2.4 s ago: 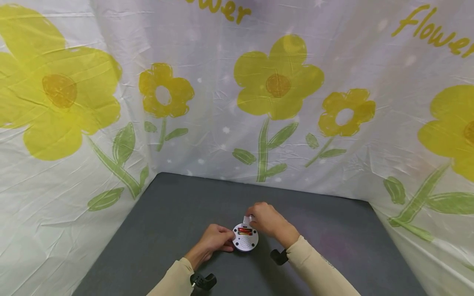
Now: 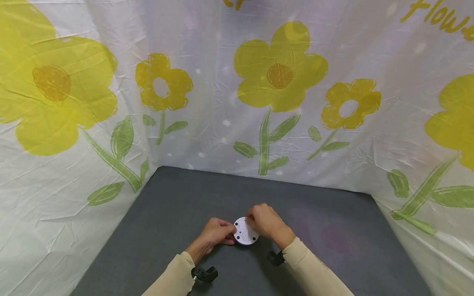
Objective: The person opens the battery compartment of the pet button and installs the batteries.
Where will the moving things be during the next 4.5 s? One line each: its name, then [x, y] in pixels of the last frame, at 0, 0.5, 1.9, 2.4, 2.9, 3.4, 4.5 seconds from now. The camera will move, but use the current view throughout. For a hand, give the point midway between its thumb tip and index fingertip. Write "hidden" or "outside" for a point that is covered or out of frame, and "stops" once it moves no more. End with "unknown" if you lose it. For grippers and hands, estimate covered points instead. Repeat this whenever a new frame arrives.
round blue and white pet button: [246, 231] [246, 231] [247, 228] [248, 211] [250, 199] [249, 204] [248, 226]
small white battery cover: [245, 224] [246, 224] [247, 221] [248, 204] hidden hidden hidden
left hand: [232, 231] [233, 230] [234, 225] [233, 203] [236, 200] [238, 203] [237, 225]
right hand: [244, 219] [254, 217] [255, 232] [254, 211] [255, 201] [253, 205] [252, 223]

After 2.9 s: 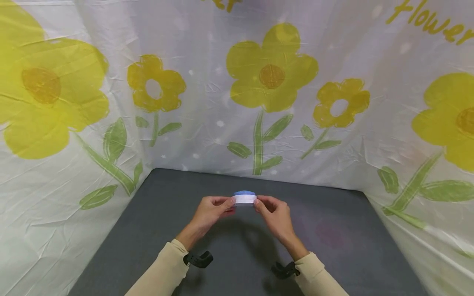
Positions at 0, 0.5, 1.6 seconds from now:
round blue and white pet button: [244, 198] [244, 203] [243, 225]
left hand: [231, 200] [233, 202] [232, 224]
right hand: [250, 200] [248, 205] [247, 223]

